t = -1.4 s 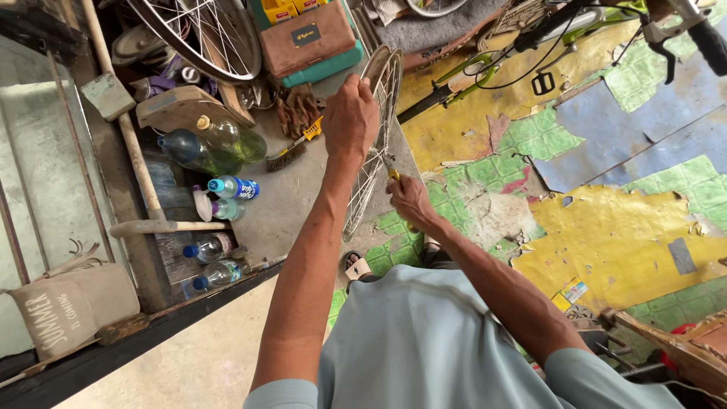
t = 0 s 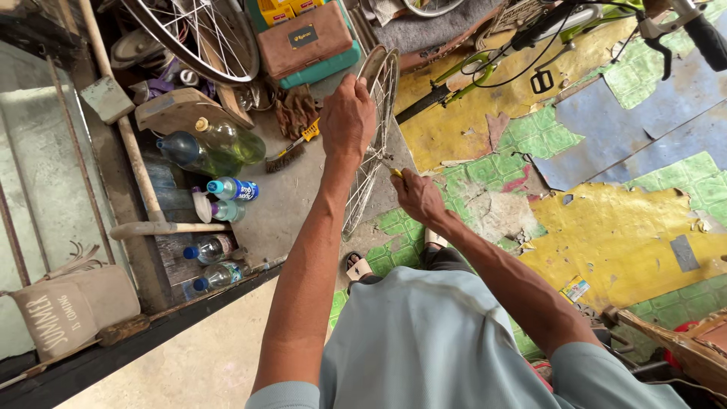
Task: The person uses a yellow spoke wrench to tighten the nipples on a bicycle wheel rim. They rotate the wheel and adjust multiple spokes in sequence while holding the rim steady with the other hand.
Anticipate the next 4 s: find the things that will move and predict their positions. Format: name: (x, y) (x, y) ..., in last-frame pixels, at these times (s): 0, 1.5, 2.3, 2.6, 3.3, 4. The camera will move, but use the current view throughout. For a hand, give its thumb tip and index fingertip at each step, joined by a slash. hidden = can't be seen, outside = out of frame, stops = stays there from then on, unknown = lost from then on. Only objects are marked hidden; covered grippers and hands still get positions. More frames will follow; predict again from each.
bare spoked bicycle wheel: (371, 145) (364, 140) (363, 138) (359, 137) (353, 137) (352, 133)
yellow-handled spoke wrench: (396, 174) (384, 164) (382, 166) (382, 167) (377, 160) (384, 164)
left hand: (362, 78)/(361, 91) (354, 70)/(356, 81) (352, 70)/(352, 84) (345, 69)/(347, 82) (338, 68)/(340, 81) (340, 62)/(342, 74)
right hand: (394, 178)/(403, 189) (381, 166)/(383, 172) (380, 171)/(391, 175) (380, 170)/(386, 180) (372, 160)/(370, 170) (379, 167)/(386, 179)

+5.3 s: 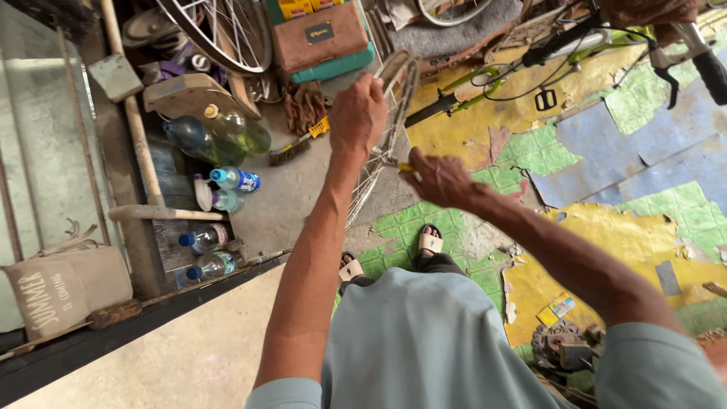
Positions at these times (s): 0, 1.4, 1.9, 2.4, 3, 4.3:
bare spoked bicycle wheel: (381, 145) (368, 149) (362, 150) stops
yellow-handled spoke wrench: (404, 167) (387, 176) (374, 189) (381, 177) (381, 170) (379, 184)
left hand: (377, 78)/(376, 90) (355, 84)/(356, 93) (346, 86)/(345, 97) (346, 89)/(346, 97) (355, 88)/(353, 99) (351, 93)/(349, 102)
right hand: (403, 172)/(418, 170) (386, 178)/(389, 184) (369, 192)/(374, 198) (381, 180)/(387, 188) (384, 179)/(390, 187) (385, 190)/(390, 192)

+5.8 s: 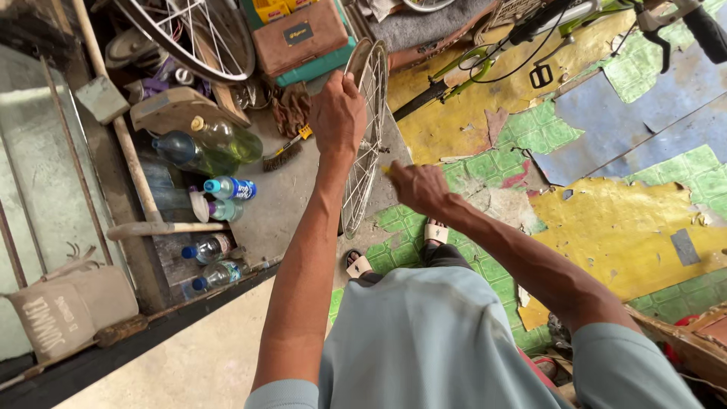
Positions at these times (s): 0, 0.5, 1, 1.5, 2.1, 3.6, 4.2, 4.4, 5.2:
yellow-handled spoke wrench: (387, 170) (387, 162) (364, 206) (377, 181) (358, 218) (360, 199) (382, 174) (359, 207) (390, 166)
left hand: (350, 72)/(350, 84) (343, 72)/(343, 86) (345, 73)/(345, 86) (353, 75)/(353, 90) (348, 78)/(348, 89) (366, 64)/(364, 77) (358, 76)/(357, 89) (358, 78)/(356, 91) (364, 88)/(351, 81)
right hand: (388, 173)/(398, 180) (379, 170)/(395, 177) (369, 206)/(381, 213) (370, 192)/(385, 186) (368, 222)/(364, 215) (370, 205)/(370, 207) (376, 183)/(388, 179) (365, 213)/(362, 206) (390, 177)/(396, 182)

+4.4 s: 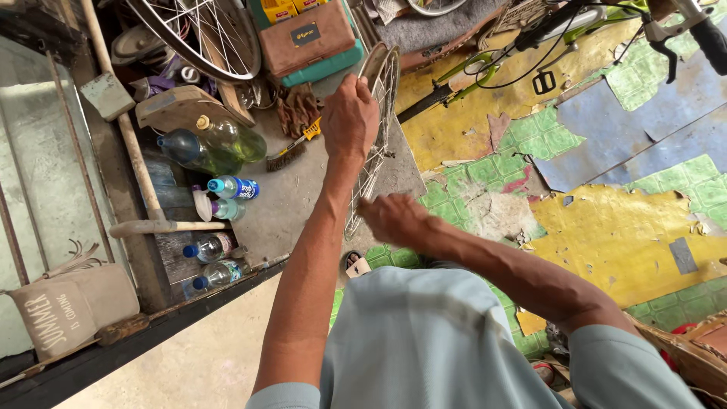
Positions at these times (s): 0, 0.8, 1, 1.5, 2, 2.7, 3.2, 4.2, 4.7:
bare spoked bicycle wheel: (371, 144) (365, 143) (364, 144) (359, 144) (359, 143) (352, 131) (332, 130) (331, 128) (322, 129)
yellow-handled spoke wrench: (362, 204) (392, 165) (389, 161) (394, 174) (391, 172) (381, 173) (379, 158) (373, 157) (370, 165)
left hand: (363, 78)/(361, 91) (370, 87)/(357, 81) (362, 158)/(340, 140) (354, 156)/(319, 136) (355, 157)/(338, 153) (343, 135)/(321, 124) (308, 131)/(284, 110) (313, 129)/(292, 112) (300, 130)/(269, 99)
right hand: (369, 211)/(366, 204) (393, 175)/(398, 180) (392, 168)/(399, 173) (392, 177)/(400, 184) (391, 174)/(398, 179) (381, 173)/(386, 183) (371, 159)/(372, 172) (368, 160)/(373, 167) (365, 164)/(368, 176)

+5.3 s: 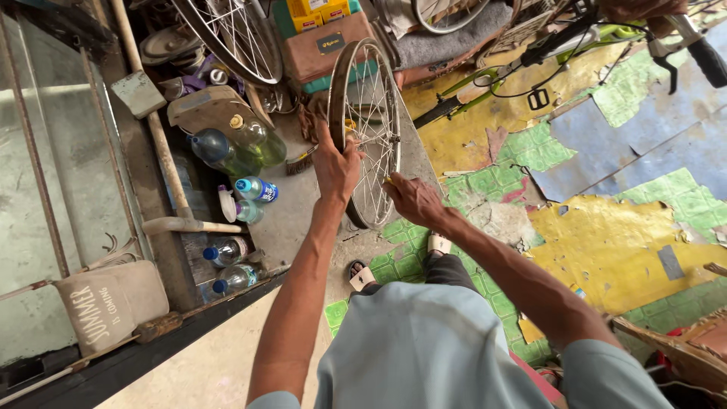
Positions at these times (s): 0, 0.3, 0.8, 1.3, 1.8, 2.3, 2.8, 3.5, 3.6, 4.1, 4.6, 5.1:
bare spoked bicycle wheel: (365, 134) (372, 159) (395, 150) (392, 154) (394, 149) (392, 146) (395, 146) (398, 146) (399, 145) (399, 146) stops
yellow-handled spoke wrench: (389, 180) (392, 186) (400, 163) (395, 158) (396, 159) (397, 159) (407, 153) (416, 154) (413, 151) (415, 156) (417, 164) (416, 177)
left hand: (351, 137)/(328, 118) (384, 117)/(362, 101) (432, 95)/(401, 103) (438, 94)/(408, 108) (434, 91)/(421, 104) (423, 84)/(415, 100) (406, 75)/(400, 89) (402, 76)/(396, 87) (402, 77)/(397, 87) (403, 77)/(398, 89) (406, 74)/(398, 89) (405, 82)/(399, 97)
right hand: (383, 182)/(394, 190) (397, 195)/(402, 187) (412, 170)/(405, 157) (407, 163)/(395, 153) (400, 156)/(397, 156) (402, 168)/(400, 155) (413, 161)/(411, 149) (434, 167)/(433, 157) (429, 163)/(433, 156) (430, 162)/(433, 155) (421, 167)/(423, 159) (416, 177)/(420, 184)

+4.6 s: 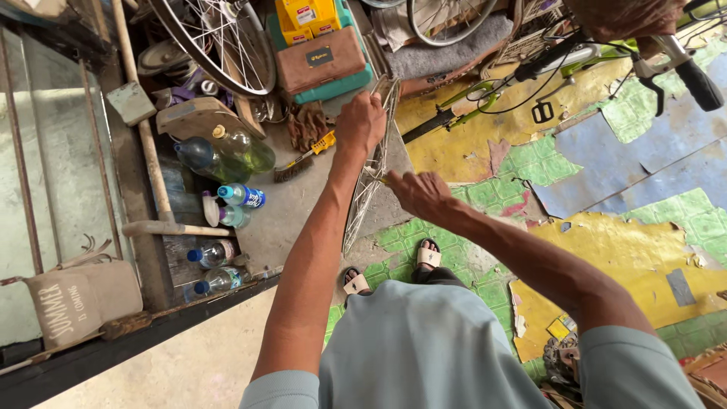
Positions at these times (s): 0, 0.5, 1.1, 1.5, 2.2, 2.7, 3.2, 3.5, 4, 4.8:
bare spoked bicycle wheel: (370, 165) (369, 166) (363, 169) (365, 167) (365, 169) (361, 170) (357, 166) (355, 164) (362, 165) (387, 183)
yellow-handled spoke wrench: (385, 180) (388, 190) (383, 193) (389, 185) (391, 184) (386, 187) (385, 180) (377, 189) (378, 193) hidden
left hand: (377, 93)/(373, 106) (374, 101)/(371, 114) (362, 99)/(360, 111) (365, 101)/(365, 114) (361, 103)/(359, 115) (359, 100)/(355, 113) (357, 142)/(331, 110) (357, 135)/(333, 105) (366, 126)/(344, 116) (408, 162)/(404, 167)
right hand: (389, 183)/(391, 175) (387, 192)/(393, 198) (384, 193)/(389, 204) (390, 190)/(395, 204) (390, 186)/(397, 197) (385, 192)/(389, 199) (383, 184)/(387, 187) (376, 192)/(376, 202) (382, 203)/(384, 204) (412, 203)/(422, 206)

